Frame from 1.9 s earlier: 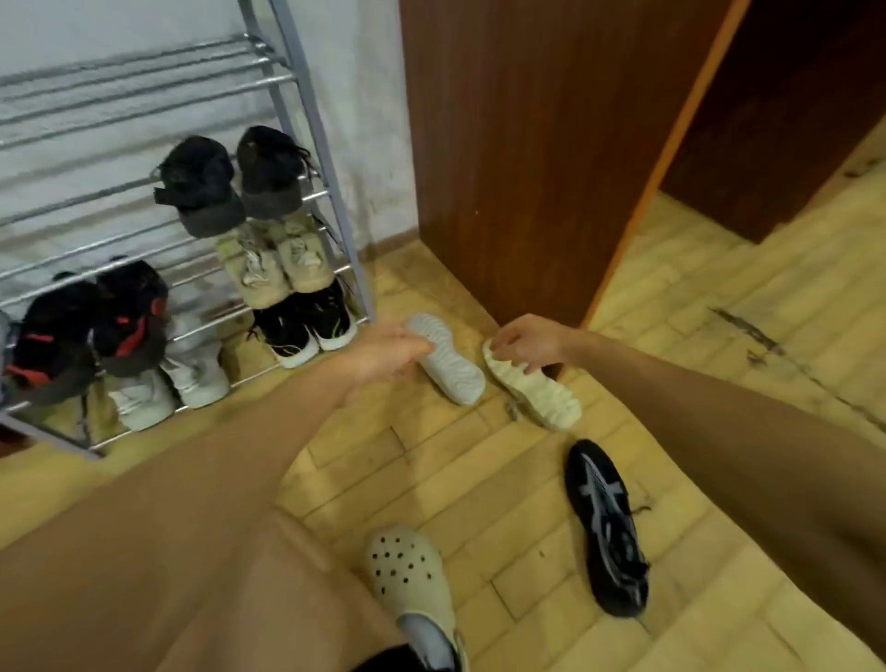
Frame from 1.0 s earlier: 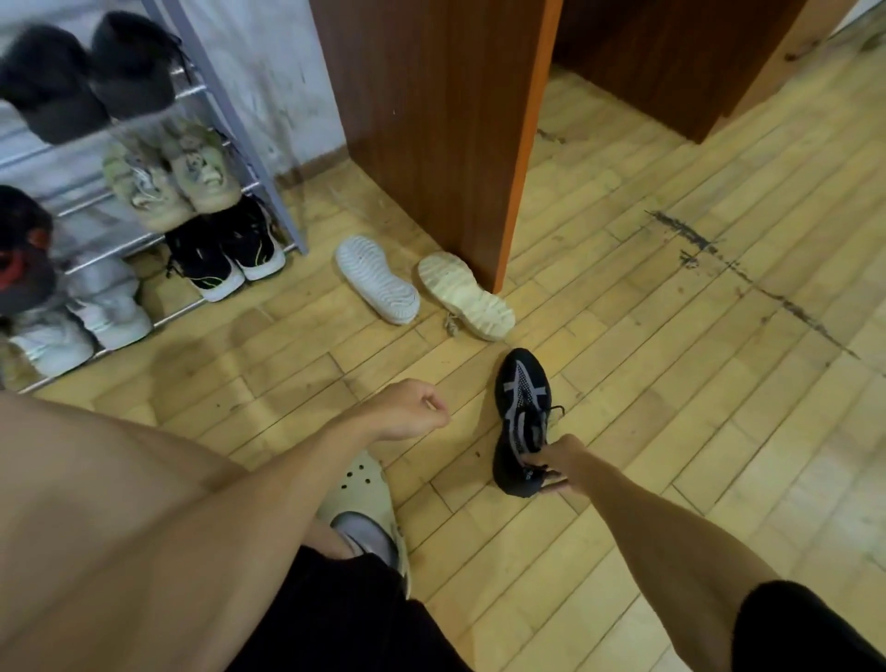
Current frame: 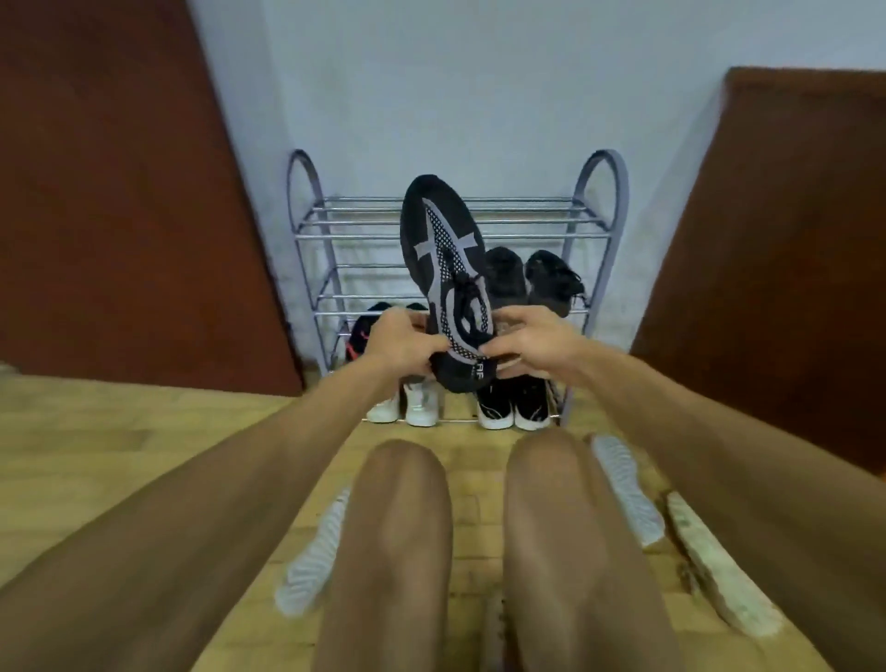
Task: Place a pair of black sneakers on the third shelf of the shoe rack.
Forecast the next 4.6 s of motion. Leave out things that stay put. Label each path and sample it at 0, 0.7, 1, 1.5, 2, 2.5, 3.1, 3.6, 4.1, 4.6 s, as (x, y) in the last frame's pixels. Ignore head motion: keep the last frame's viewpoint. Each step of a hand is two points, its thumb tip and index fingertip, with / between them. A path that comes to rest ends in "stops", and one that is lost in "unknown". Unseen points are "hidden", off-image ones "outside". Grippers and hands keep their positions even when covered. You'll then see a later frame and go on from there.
black sneaker with gray pattern: (447, 281) (250, 424) (240, 474) (273, 496) (303, 521) (301, 516) (323, 416) (419, 311) (420, 280) (412, 281)
black sneaker with gray pattern: hidden (107, 547) (107, 547) (158, 537) (228, 555) (243, 563) (221, 464) (355, 320) (374, 278) (369, 284)
left hand: (452, 347)/(447, 336) (251, 462)/(246, 465) (152, 575)/(142, 547) (176, 584)/(145, 565) (249, 608)/(217, 605) (267, 617)/(257, 631) (249, 496)/(233, 506) (354, 351)/(341, 353) (370, 288)/(360, 289) (359, 280)/(348, 293)
right hand: (481, 357)/(473, 330) (280, 461)/(284, 451) (263, 507)/(269, 501) (290, 523)/(296, 521) (315, 547)/(326, 538) (318, 536)/(328, 528) (345, 440)/(354, 432) (433, 339)/(434, 336) (425, 295)/(431, 293) (416, 280)/(426, 296)

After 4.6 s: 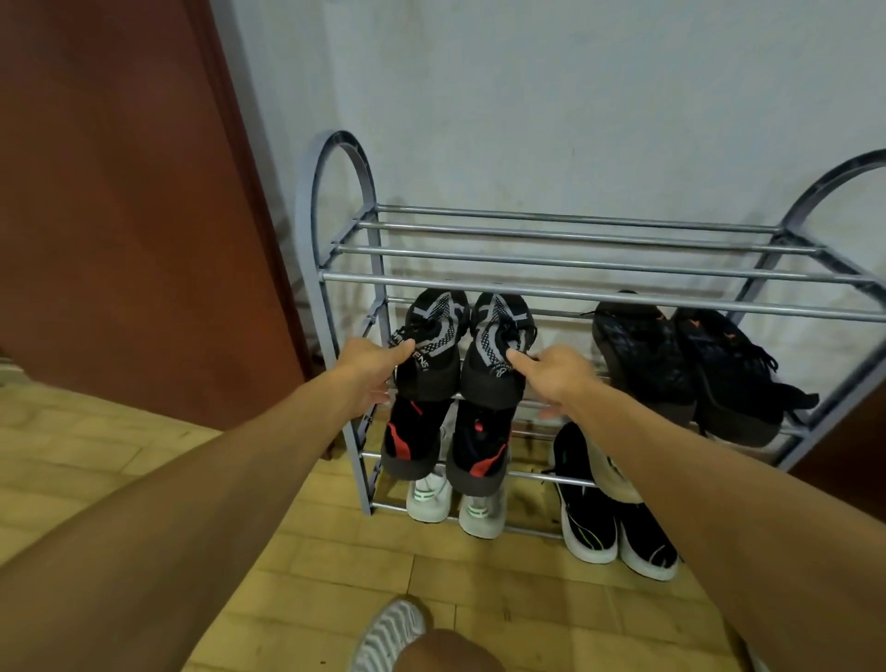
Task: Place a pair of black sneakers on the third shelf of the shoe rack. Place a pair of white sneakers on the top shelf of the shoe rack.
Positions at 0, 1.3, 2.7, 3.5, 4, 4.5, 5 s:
black sneaker with gray pattern: (431, 344) (414, 309) stops
white sneaker: (388, 637) outside outside (403, 431) (671, 433) (745, 666) outside
left hand: (416, 344)/(399, 358) outside outside outside/(345, 669) outside outside outside
right hand: (506, 349)/(519, 375) outside outside outside/(423, 617) outside outside outside

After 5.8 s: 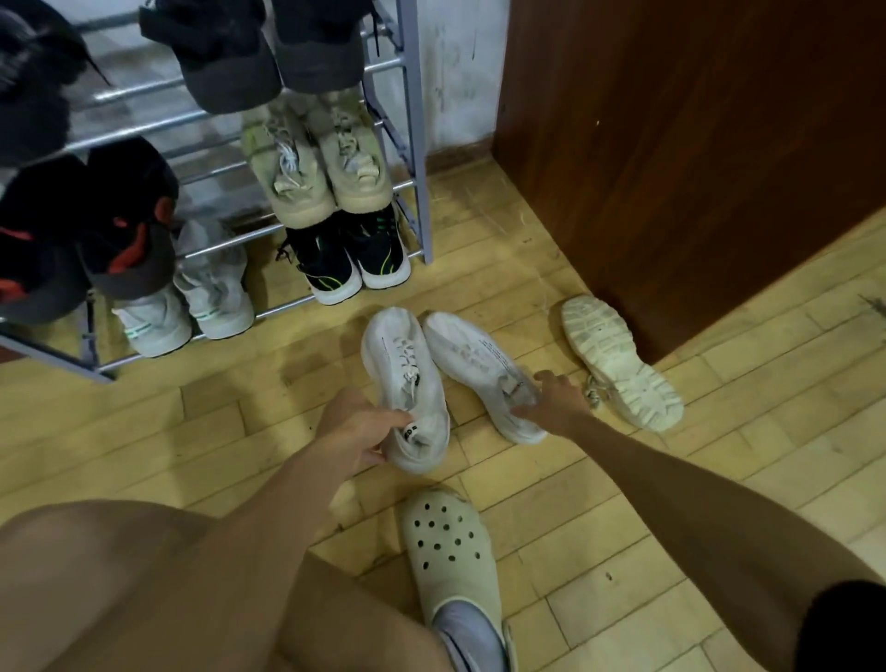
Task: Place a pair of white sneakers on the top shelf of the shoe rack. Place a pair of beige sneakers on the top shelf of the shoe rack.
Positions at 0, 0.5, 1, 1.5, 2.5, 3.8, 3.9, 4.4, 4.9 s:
white sneaker: (406, 388) (402, 386) (438, 358) outside outside hidden hidden hidden hidden
white sneaker: (483, 376) (486, 381) (517, 346) outside outside hidden hidden hidden hidden
beige sneaker with pink and gray accents: (622, 363) (622, 363) (622, 363) (622, 363) hidden (619, 361) (617, 361) (602, 361) (544, 394)
left hand: (418, 417)/(397, 416) (406, 414)/(386, 415) (438, 409)/(427, 399) (272, 71)/(250, 80) outside (610, 417)/(596, 398) (587, 442)/(575, 419) (533, 447)/(522, 426) (505, 473)/(498, 449)
right hand: (511, 411)/(535, 379) (507, 422)/(527, 402) (532, 410)/(539, 399) (499, 120)/(517, 104) outside (665, 407)/(676, 392) (659, 418)/(680, 406) (634, 423)/(666, 402) (579, 416)/(601, 403)

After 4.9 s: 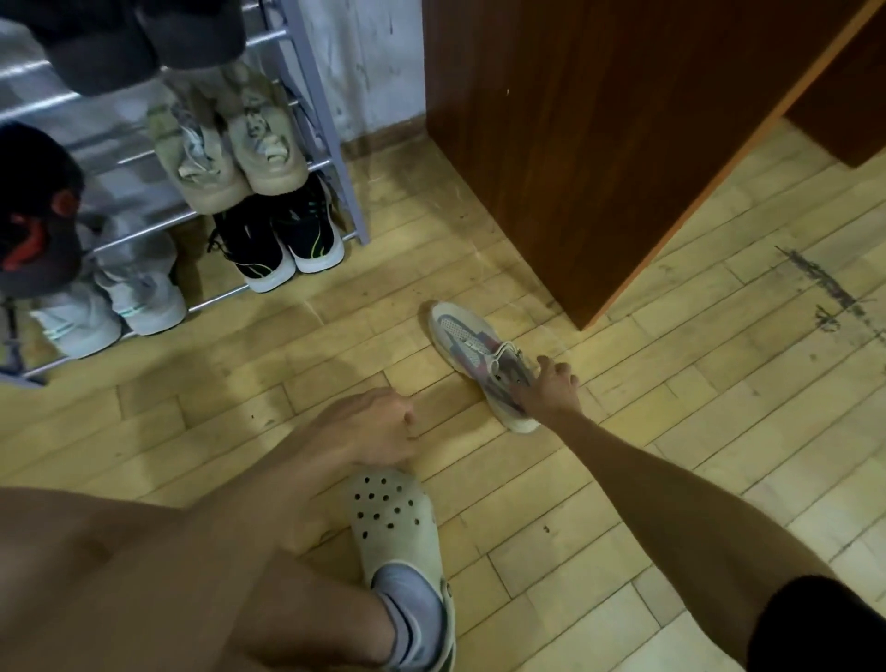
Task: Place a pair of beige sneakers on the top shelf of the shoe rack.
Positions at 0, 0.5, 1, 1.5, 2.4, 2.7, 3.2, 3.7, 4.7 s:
beige sneaker with pink and gray accents: (483, 364) (460, 376) (79, 126) hidden outside outside outside outside outside
left hand: (423, 436)/(422, 415) (401, 414)/(396, 408) (125, 291)/(93, 271) unknown
right hand: (509, 381)/(533, 367) (475, 415)/(481, 413) (150, 285)/(177, 220) unknown

